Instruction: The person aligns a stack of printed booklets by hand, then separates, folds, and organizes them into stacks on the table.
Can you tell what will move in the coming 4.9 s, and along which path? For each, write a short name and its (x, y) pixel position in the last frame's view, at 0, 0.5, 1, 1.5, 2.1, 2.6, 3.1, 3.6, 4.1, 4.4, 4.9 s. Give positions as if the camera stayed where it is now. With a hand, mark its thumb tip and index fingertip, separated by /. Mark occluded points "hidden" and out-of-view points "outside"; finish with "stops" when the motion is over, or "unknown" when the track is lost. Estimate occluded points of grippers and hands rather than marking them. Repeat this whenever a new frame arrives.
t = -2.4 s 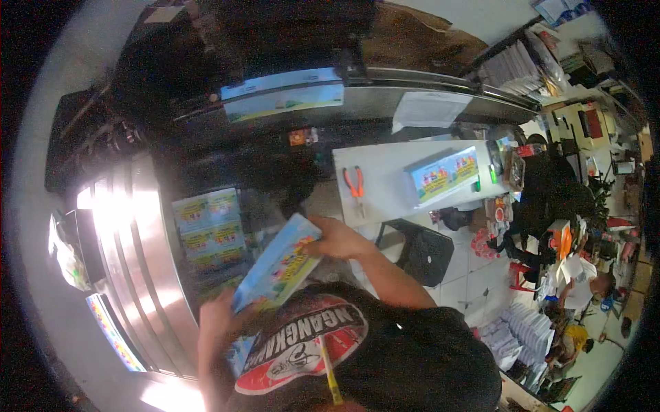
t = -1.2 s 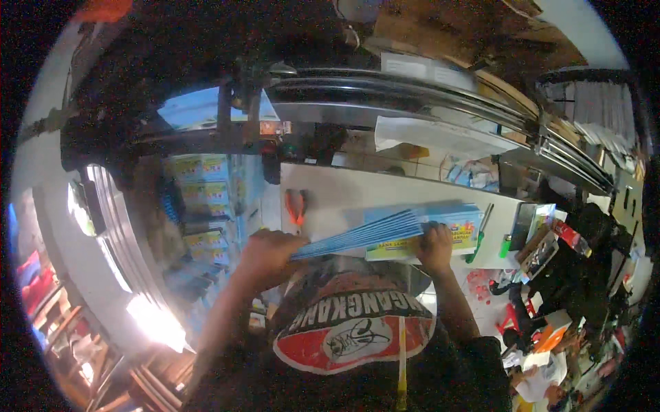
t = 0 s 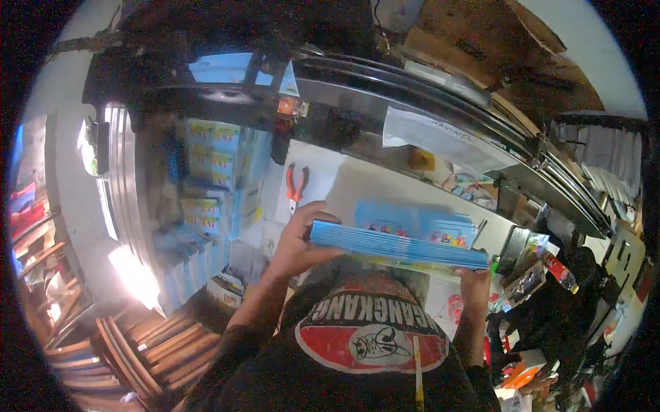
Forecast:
stack of blue printed booklets: (397, 241) (376, 248) (369, 254) (373, 254) (373, 252) (371, 248) (368, 251) (354, 225) (311, 186) (300, 183) (309, 187)
second stack of blue printed booklets: (397, 250) (378, 254) (370, 256) (377, 257) (377, 255) (374, 252) (368, 253) (358, 239) (324, 193) (320, 196) (340, 205)
left hand: (340, 256)/(324, 206) (314, 249)/(312, 214) (298, 244)/(291, 224) (309, 254)/(302, 232) (309, 252)/(299, 229) (308, 250)/(297, 226) (300, 245)/(288, 221) (291, 236)/(281, 214) (283, 213)/(285, 214) (284, 216)/(280, 212) (284, 234)/(281, 218)
right hand: (453, 271)/(466, 253) (442, 281)/(457, 264) (433, 286)/(447, 271) (442, 281)/(460, 264) (444, 280)/(460, 264) (442, 280)/(456, 263) (436, 281)/(449, 263) (418, 249)/(439, 222) (344, 156)/(343, 140) (348, 164)/(353, 153) (414, 192)/(417, 188)

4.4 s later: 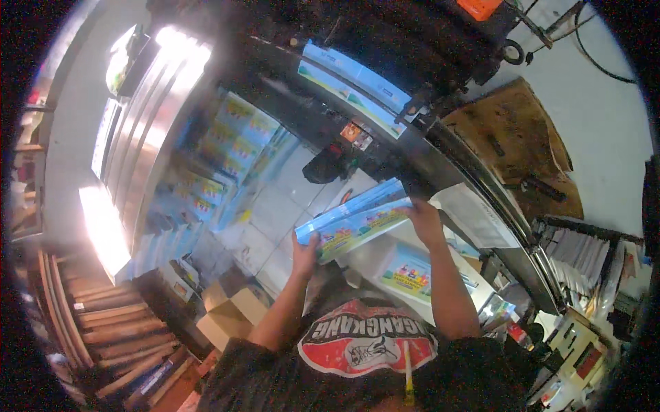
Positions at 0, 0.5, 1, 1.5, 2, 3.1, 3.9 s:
second stack of blue printed booklets: (356, 227) (388, 242) (419, 292) (423, 276) stops
blue and yellow booklet: hidden hidden hidden hidden (426, 262) (548, 187) (489, 177)
left hand: (315, 233)/(305, 227) (331, 253)/(327, 236) (375, 289)/(374, 281) (383, 278)/(382, 262) (365, 277)/(362, 261) (314, 286)/(311, 285) (320, 263)/(321, 257)
right hand: (402, 210)/(406, 202) (454, 250)/(455, 247) (459, 310)/(467, 305) (460, 297)/(482, 289) (417, 299)/(430, 280) (556, 257)/(566, 241) (457, 309)/(468, 303)

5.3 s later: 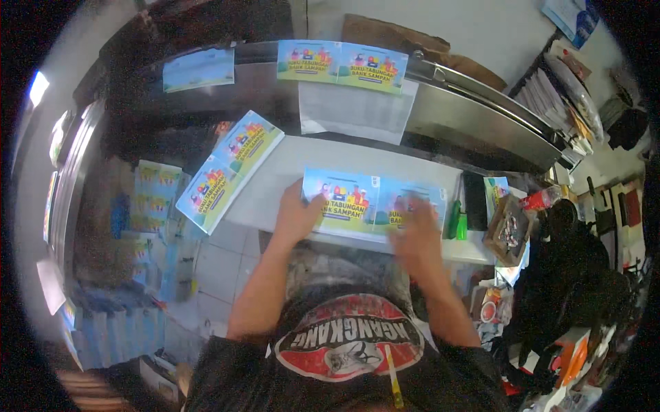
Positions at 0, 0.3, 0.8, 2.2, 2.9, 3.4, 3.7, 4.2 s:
blue and yellow booklet: hidden (370, 208) (367, 207) (335, 62) stops
blue and yellow booklet: hidden hidden hidden (367, 209) (367, 209) (368, 205) (490, 62) (463, 94)
left hand: (322, 195)/(313, 183) (291, 189)/(289, 184) (286, 192)/(288, 188) (293, 196)/(291, 189) (303, 197)/(301, 188) (302, 194)/(301, 187) (293, 196)/(292, 190) (286, 201)/(285, 195)
right hand: (395, 231)/(412, 201) (378, 249)/(386, 217) (386, 246)/(387, 216) (387, 247)/(386, 208) (390, 257)/(390, 214) (389, 243)/(390, 208) (543, 103)/(544, 84) (395, 222)/(400, 191)

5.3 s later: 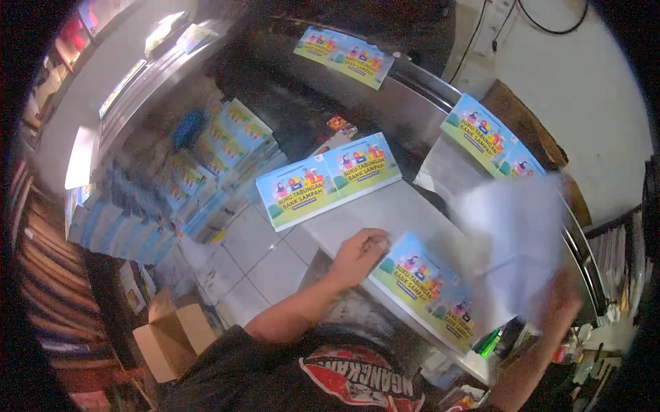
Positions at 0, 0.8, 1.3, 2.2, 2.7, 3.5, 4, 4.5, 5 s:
second stack of blue printed booklets: (430, 294) (356, 221) (359, 211) stops
blue and yellow booklet: (513, 245) (354, 48) (354, 48) (354, 48) (354, 48) (354, 48) hidden hidden hidden
blue and yellow booklet: hidden (425, 310) (420, 303) (504, 146) stops
blue and yellow booklet: hidden hidden hidden (425, 303) (428, 301) (504, 157) stops
blue and yellow booklet: hidden hidden hidden hidden hidden (430, 305) (436, 303) (631, 211) (509, 158)
left hand: (382, 245)/(385, 237) (376, 259)/(377, 239) (377, 252)/(376, 230) (378, 248)/(378, 227) stops
right hand: (550, 284)/(555, 280) (424, 336)/(449, 304) (445, 332)/(452, 315) (442, 338)/(462, 303) (431, 346)/(441, 317) (538, 298)/(544, 283) (428, 342)/(443, 306) (609, 278)/(620, 261) (459, 321)/(477, 295)

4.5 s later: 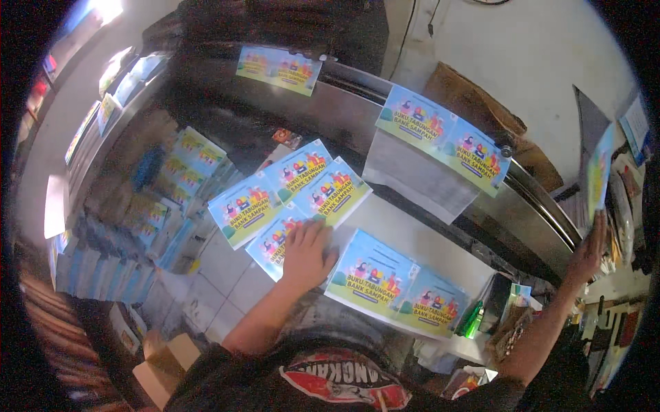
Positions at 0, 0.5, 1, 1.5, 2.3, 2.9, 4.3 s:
blue and yellow booklet: (596, 160) (437, 137) (437, 137) (437, 137) (437, 137) (437, 137) hidden
blue and yellow booklet: (397, 290) (397, 290) (404, 282) (542, 212) (442, 137) stops
blue and yellow booklet: hidden hidden hidden (397, 284) (390, 282) (544, 214) (271, 71)
right hand: (587, 233)/(596, 213) (432, 307)/(446, 278) (469, 288)/(469, 282) (549, 250)/(549, 234) (436, 302)/(435, 288) (547, 255)/(549, 237) (535, 259)/(537, 242)

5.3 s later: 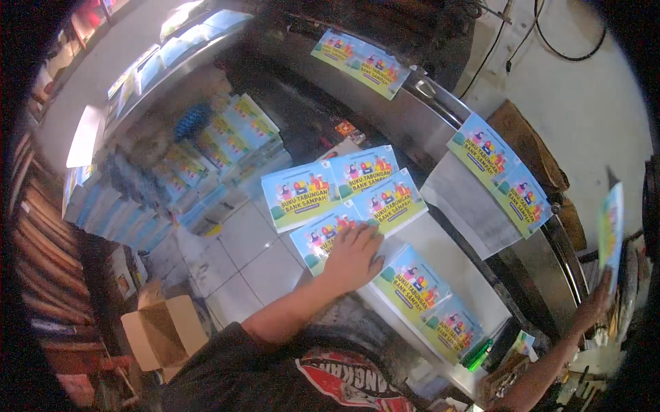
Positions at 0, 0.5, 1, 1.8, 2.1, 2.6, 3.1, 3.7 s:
blue and yellow booklet: (610, 232) (556, 255) stops
blue and yellow booklet: (430, 303) (430, 303) (427, 303) (562, 268) (555, 256) stops
right hand: (600, 288)/(606, 271) (487, 317)/(501, 301) (469, 323)/(474, 310) (552, 304)/(559, 290) (433, 338)/(454, 306) (424, 341)/(446, 305) (421, 348)/(441, 317) (415, 347)/(440, 317)

